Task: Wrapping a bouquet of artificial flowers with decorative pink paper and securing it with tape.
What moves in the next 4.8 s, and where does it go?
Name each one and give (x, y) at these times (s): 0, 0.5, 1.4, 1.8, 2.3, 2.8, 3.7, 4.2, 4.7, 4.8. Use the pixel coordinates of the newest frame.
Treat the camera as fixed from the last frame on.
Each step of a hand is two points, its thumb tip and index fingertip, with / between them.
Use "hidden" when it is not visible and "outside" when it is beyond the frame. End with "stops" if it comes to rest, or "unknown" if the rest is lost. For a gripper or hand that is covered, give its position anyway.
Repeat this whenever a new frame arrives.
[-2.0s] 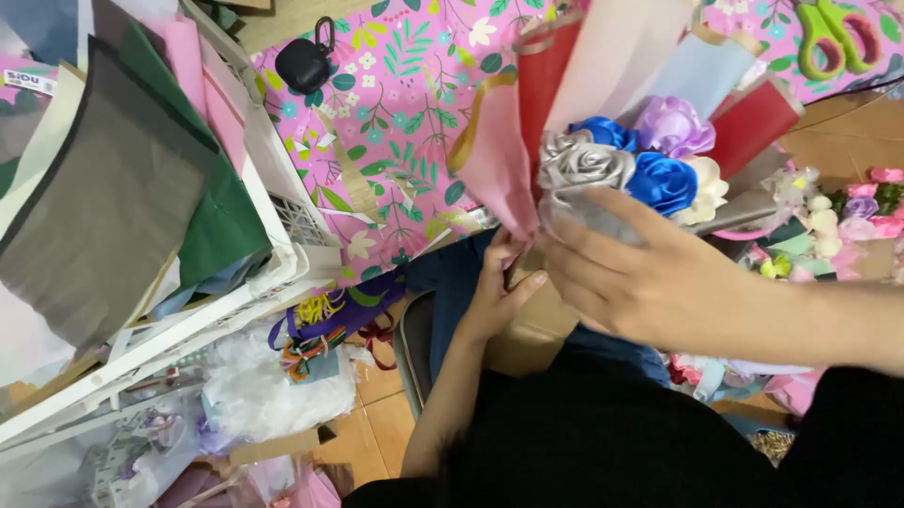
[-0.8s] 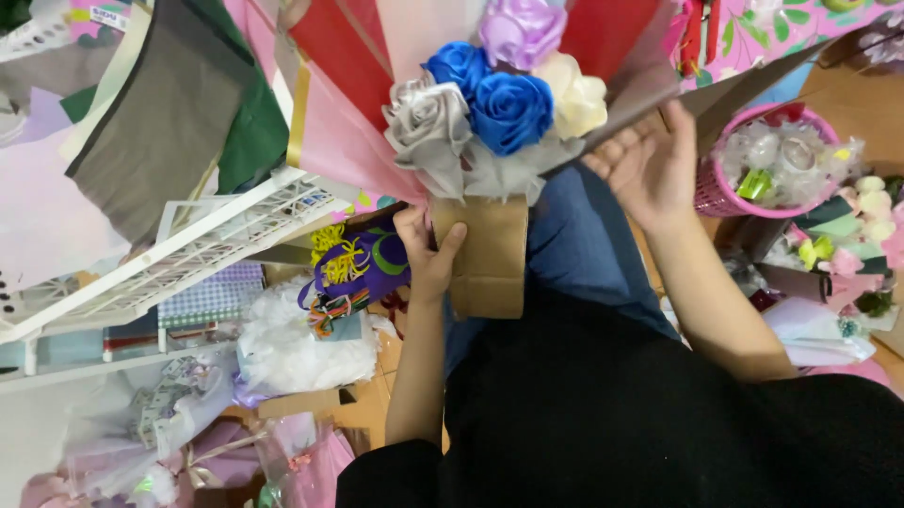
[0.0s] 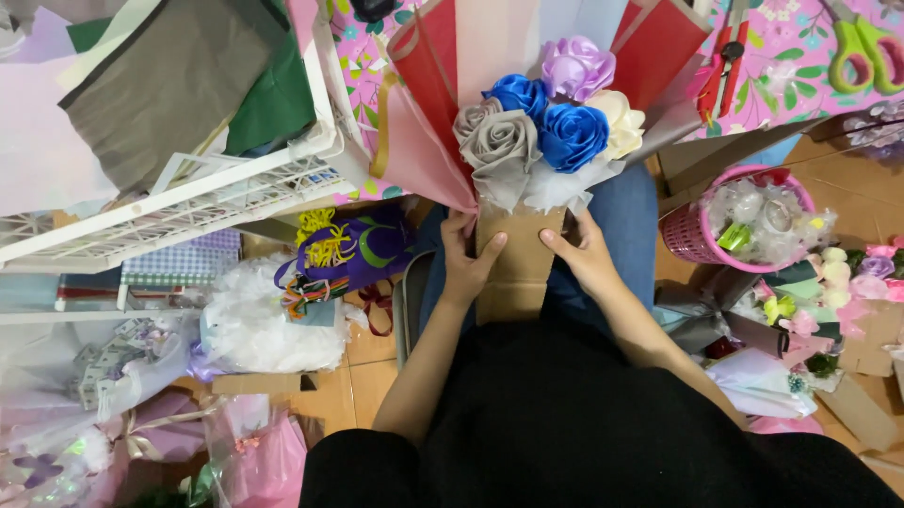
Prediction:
satin rose bouquet on cardboard base: (544, 141) (534, 114) (551, 106) (550, 109) (547, 96) (540, 98) (521, 72) (502, 77) stops
pink wrapping paper with gold border: (421, 152) (416, 126) (442, 119) (435, 131) (433, 137) (426, 128) (438, 114) (438, 148) (420, 169) (425, 167)
left hand: (502, 236)/(474, 219) (501, 223)/(470, 198) (510, 214)/(484, 188) (514, 220)/(487, 194) (517, 223)/(490, 197) (507, 209)/(481, 186) (497, 198)/(473, 180) (456, 232)/(395, 174) (451, 190)/(424, 167) (449, 191)/(425, 167)
right hand: (538, 230)/(552, 191) (547, 206)/(542, 188) (550, 161)/(562, 134) (540, 169)/(581, 132) (512, 198)/(501, 176) (530, 196)/(521, 169) (470, 171)/(481, 158) (480, 181)/(482, 187) (465, 191)/(464, 181) (471, 191)/(469, 182)

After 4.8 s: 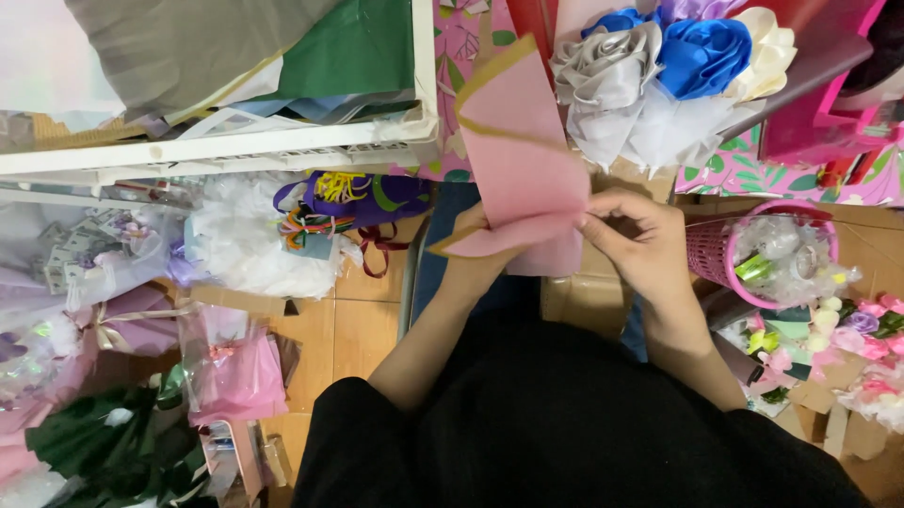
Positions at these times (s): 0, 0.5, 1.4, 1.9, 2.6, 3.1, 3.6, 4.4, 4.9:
satin rose bouquet on cardboard base: (650, 99) (650, 99) (650, 99) (650, 99) (650, 99) (650, 99) (650, 99) (638, 103) (662, 113)
pink wrapping paper with gold border: (523, 176) (546, 186) (544, 181) (540, 209) (543, 210) (577, 175) (563, 171) (521, 210) (555, 183)
left hand: (548, 217)/(520, 172) (552, 221)/(544, 196) (561, 233)/(544, 200) (561, 226)/(538, 184) (553, 237)/(519, 182) (539, 215)/(490, 200) (535, 207)/(540, 201) (537, 255)/(518, 201) (588, 282)/(567, 225)
right hand: (569, 219)/(572, 211) (582, 204)/(586, 204) (597, 214)/(595, 207) (585, 212)/(585, 198) (570, 222)/(574, 224) (584, 202)/(592, 199) (580, 203)/(587, 201) (564, 223)/(571, 224) (599, 215)/(609, 220)

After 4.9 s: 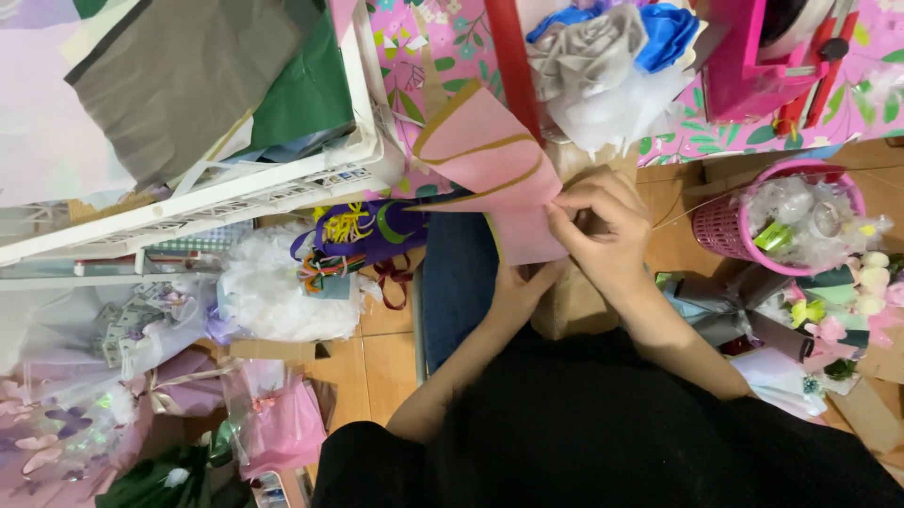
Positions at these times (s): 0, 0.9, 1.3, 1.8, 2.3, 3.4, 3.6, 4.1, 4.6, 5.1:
satin rose bouquet on cardboard base: (593, 99) (647, 92) (653, 85) (648, 95) (649, 93) (644, 84) (643, 59) (640, 60) (651, 51) (662, 86)
pink wrapping paper with gold border: (497, 176) (606, 161) (603, 168) (594, 191) (594, 182) (620, 172) (628, 144) (632, 144) (642, 141) (636, 177)
left hand: (568, 269)/(538, 218) (550, 221)/(516, 170) (558, 186)/(557, 165) (577, 169)/(576, 158) (575, 166)/(557, 127) (559, 169)/(544, 176) (563, 168)/(559, 158) (578, 182)/(566, 167) (577, 182)/(580, 171) (573, 174)/(572, 160)
right hand: (543, 197)/(551, 200) (618, 195)/(666, 170) (619, 191)/(648, 170) (615, 188)/(644, 146) (619, 193)/(646, 155) (616, 193)/(649, 165) (615, 191)/(651, 165) (617, 191)/(652, 161) (626, 191)/(659, 163) (629, 175)/(661, 156)

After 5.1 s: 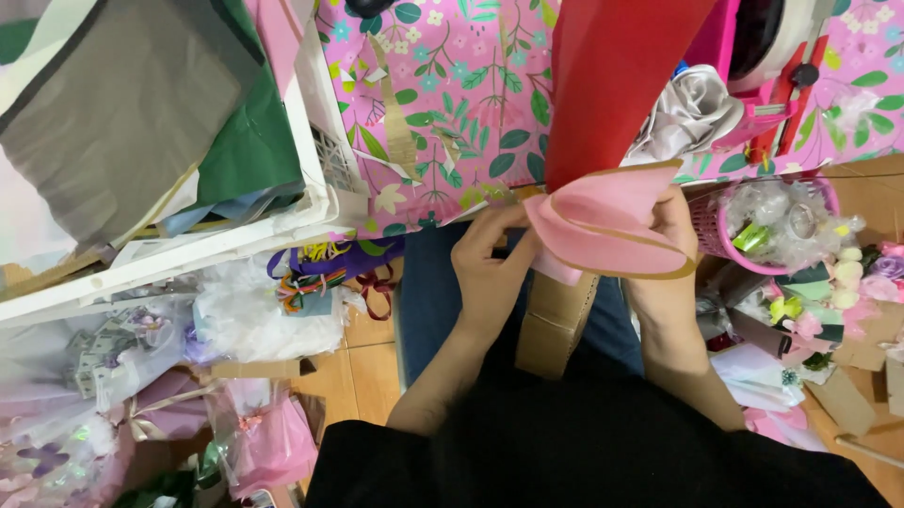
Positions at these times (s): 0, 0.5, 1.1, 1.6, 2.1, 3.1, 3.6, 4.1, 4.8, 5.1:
satin rose bouquet on cardboard base: (629, 127) (626, 130) (633, 127) (634, 120) (627, 132) (645, 106) (638, 109) (628, 54) (625, 43) (621, 54)
pink wrapping paper with gold border: (605, 223) (614, 222) (615, 211) (615, 205) (588, 218) (596, 186) (577, 181) (614, 177) (622, 153) (661, 87)
left hand: (539, 222)/(538, 209) (541, 217)/(543, 214) (542, 222)/(558, 225) (556, 218)/(540, 205) (555, 219)/(541, 195) (628, 308)/(611, 230) (618, 270)/(597, 224) (601, 272)/(608, 226) (593, 272)/(602, 223) (594, 273)/(594, 247)
right hand: (599, 219)/(630, 198) (601, 223)/(628, 201) (602, 230)/(630, 200) (602, 223)/(633, 198) (601, 226)/(631, 198) (607, 224)/(638, 186) (603, 278)/(635, 181) (619, 87)/(663, 113) (770, 106)/(718, 135) (522, 206)/(561, 116)

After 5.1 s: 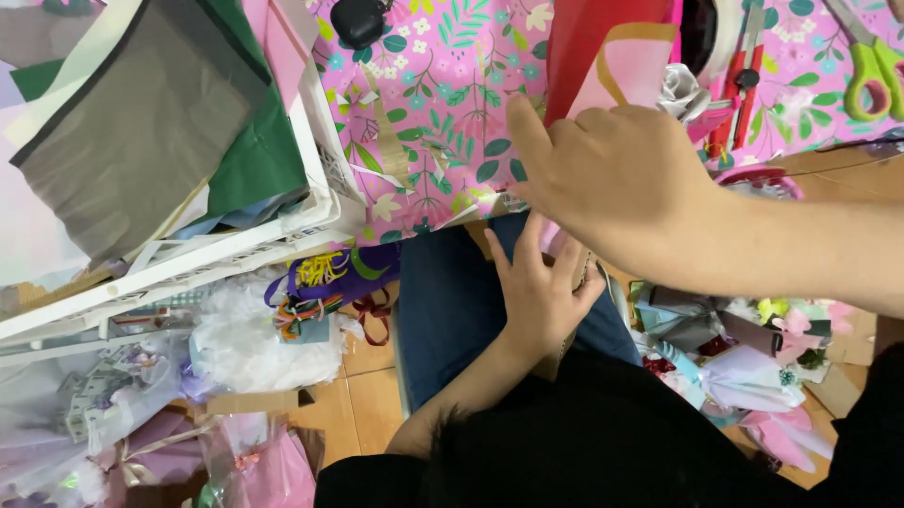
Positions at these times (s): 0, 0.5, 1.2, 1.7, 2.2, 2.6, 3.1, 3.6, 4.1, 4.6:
satin rose bouquet on cardboard base: (586, 63) (606, 4) (606, 24) (662, 13) (595, 64) (610, 56) (648, 100) (525, 142) (526, 151) (529, 141)
pink wrapping paper with gold border: (621, 85) (589, 165) (607, 175) (615, 170) (615, 149) (619, 143) (592, 144) (391, 156) (394, 169) (401, 152)
left hand: (581, 262)/(579, 235) (591, 264)/(588, 211) (582, 255)/(599, 214) (585, 255)/(602, 216) (589, 255)/(598, 217) (586, 254)/(597, 215) (587, 251)/(586, 213) (501, 253)/(459, 216) (498, 260)/(462, 229) (500, 251)/(468, 217)
right hand: (509, 195)/(537, 110) (540, 92)/(528, 58) (542, 115)/(538, 106) (499, 149)/(529, 95) (684, 13)/outside (688, 81)/(702, 81) (639, 217)/(634, 218) (522, 280)/(559, 209) (523, 287)/(550, 220) (519, 286)/(546, 221)

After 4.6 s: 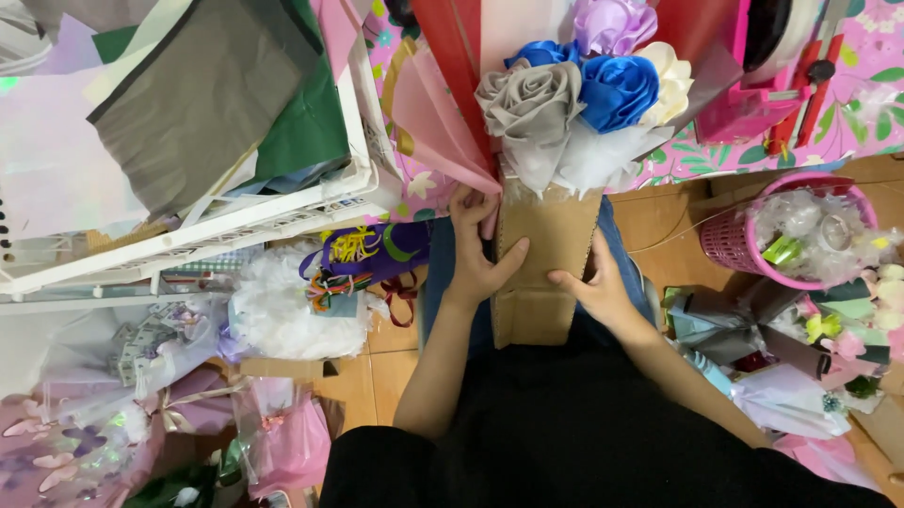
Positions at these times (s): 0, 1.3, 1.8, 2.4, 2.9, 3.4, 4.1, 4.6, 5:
satin rose bouquet on cardboard base: (568, 127) (596, 13) (603, 13) (577, 136) (472, 247) outside outside outside outside
pink wrapping paper with gold border: (438, 130) (600, 110) (610, 111) (577, 45) (606, 41) (595, 38) stops
pink tape dispenser: (756, 73) (756, 73) (756, 73) (756, 73) (756, 73) (747, 41) (755, 25) (758, 18) (763, 16)
strip of clear tape: hidden hidden hidden hidden hidden (798, 95) (804, 129) (816, 154) (811, 162)
left hand: (528, 236)/(498, 200) (537, 209)/(560, 181) (541, 199)/(564, 179) (568, 148)/(571, 125) (549, 148)/(581, 113) (564, 146)/(576, 115) (566, 147)/(578, 114) stops
right hand: (545, 275)/(578, 212) outside/(734, 20) outside/(771, 26) (771, 70)/(771, 94) (809, 92)/(809, 132) (819, 113)/(810, 127) (785, 134)/(770, 147) (826, 173)/(813, 181) (815, 181)/(803, 193)

